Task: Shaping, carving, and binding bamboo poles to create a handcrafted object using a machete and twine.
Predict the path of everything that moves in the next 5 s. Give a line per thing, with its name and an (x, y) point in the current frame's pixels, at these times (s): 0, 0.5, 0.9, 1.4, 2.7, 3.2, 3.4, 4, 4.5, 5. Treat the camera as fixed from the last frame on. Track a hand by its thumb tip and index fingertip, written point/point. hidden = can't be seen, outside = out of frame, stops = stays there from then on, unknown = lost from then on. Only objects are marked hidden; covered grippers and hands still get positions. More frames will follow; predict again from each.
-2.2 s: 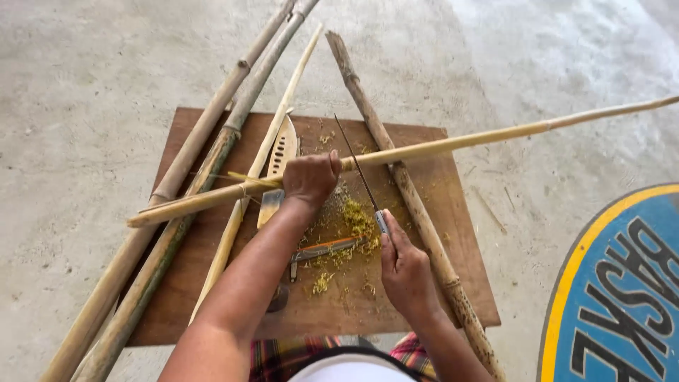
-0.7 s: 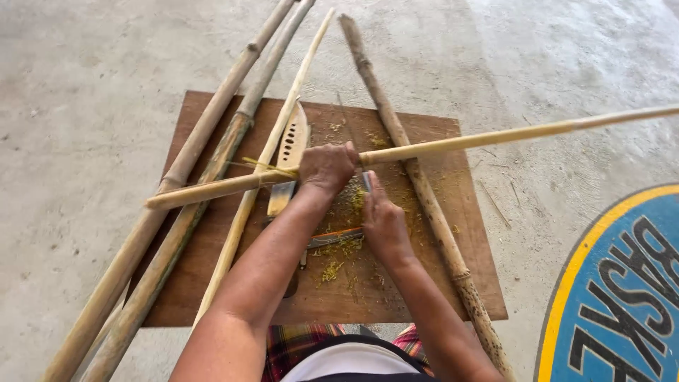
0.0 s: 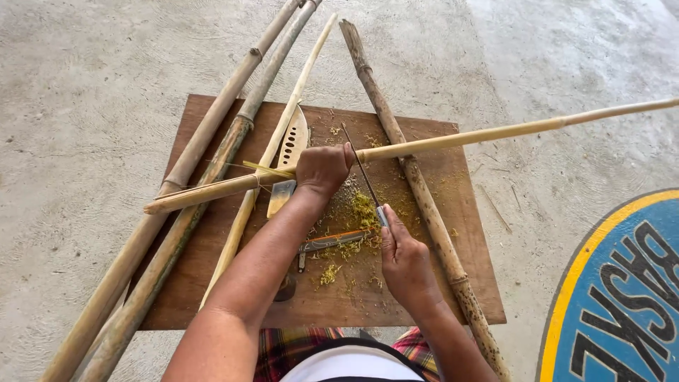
small hand saw with grey handle: (378, 205) (385, 211) (384, 219) (381, 220) (365, 177) (367, 185) (369, 198) (374, 214) (377, 219) (372, 208)
left hand: (350, 145)/(338, 169) (355, 159)/(342, 163) (357, 162)/(344, 161) (352, 151)/(340, 164) stops
right hand: (383, 230)/(388, 205) (393, 240)/(399, 213) (392, 251)/(398, 223) (388, 251)/(393, 223) (372, 199)/(376, 176) (373, 207)/(376, 184) (376, 227)/(381, 199) (381, 244)/(387, 216) (379, 243)/(386, 213) (376, 233)/(384, 203)

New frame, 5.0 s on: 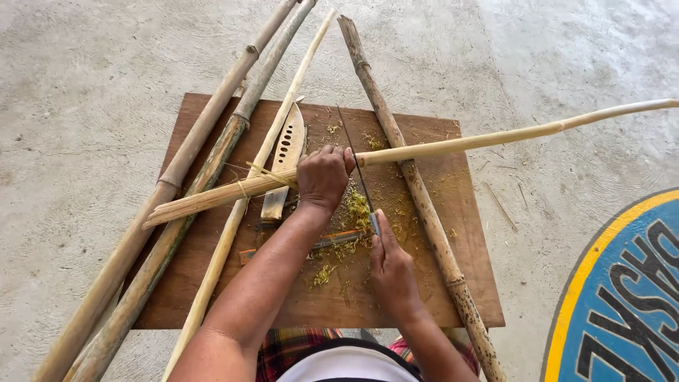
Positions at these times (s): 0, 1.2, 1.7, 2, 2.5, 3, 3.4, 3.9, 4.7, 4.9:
long pale curved bamboo pole with twine-tied end: (413, 152) (417, 161) (418, 168) (414, 164) (412, 163) (410, 169) (412, 169) (417, 164) (388, 158) (388, 161)
small hand saw with grey handle: (370, 209) (359, 178) (370, 222) (367, 221) (365, 220) (365, 223) (367, 224) (334, 218) stops
left hand: (349, 148)/(340, 166) (349, 154)/(342, 169) (349, 157)/(340, 176) (348, 157)/(339, 178) (348, 158)/(338, 178) (348, 159)/(338, 179) (350, 160)/(340, 178) (348, 160)/(338, 179) (315, 155)/(307, 173) (314, 156)/(307, 174)
right hand: (372, 235)/(381, 205) (362, 203)/(368, 178) (373, 252)/(381, 223) (369, 249)/(377, 220) (368, 250)/(377, 220) (369, 254)/(379, 226) (370, 259)/(384, 230) (470, 172)/(459, 156) (430, 156)/(432, 147) (431, 157)/(430, 147)

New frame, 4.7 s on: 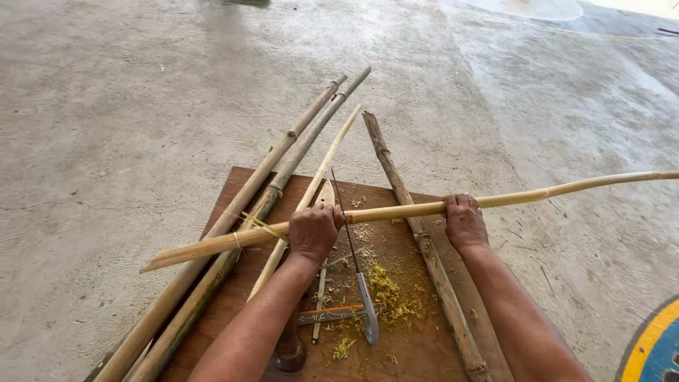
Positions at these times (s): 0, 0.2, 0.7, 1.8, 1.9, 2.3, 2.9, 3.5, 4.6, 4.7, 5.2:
small hand saw with grey handle: (356, 265) (356, 265) (356, 265) (356, 265) (356, 265) (356, 265) (355, 270) (357, 289) (340, 309) (338, 328) (328, 269)
dark speckled bamboo pole: (434, 265) (434, 265) (435, 257) (463, 247) (463, 245) (459, 251) stops
right hand: (445, 210)/(447, 202) (446, 211)/(444, 201) (424, 317)/(449, 270) (469, 276)/(472, 247) (464, 276)/(478, 246) (404, 313)/(419, 279) (377, 317)/(386, 283) (379, 314)/(383, 279) (375, 325)/(383, 292) (379, 337)/(386, 302) (353, 275)/(359, 247)

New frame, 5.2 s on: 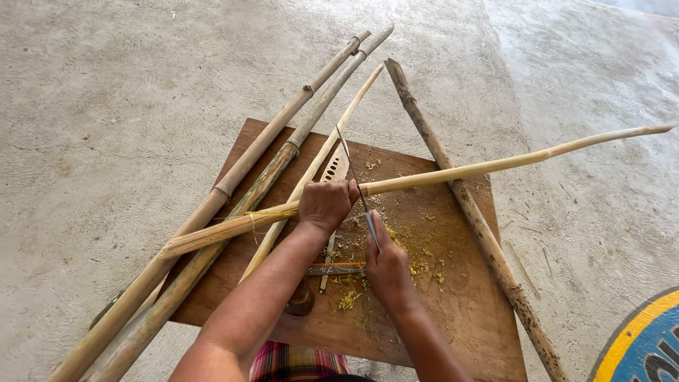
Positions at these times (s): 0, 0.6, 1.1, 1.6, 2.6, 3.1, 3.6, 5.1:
small hand saw with grey handle: (366, 210) (375, 242) (376, 246) (375, 243) (382, 261) (380, 252) stops
right hand: (369, 237)/(377, 211) (379, 273)/(388, 244) (378, 275)/(386, 246) (379, 272)/(387, 243) (382, 293)/(392, 261) (385, 280)/(394, 251) (382, 280)/(391, 250) (389, 278)/(398, 246)

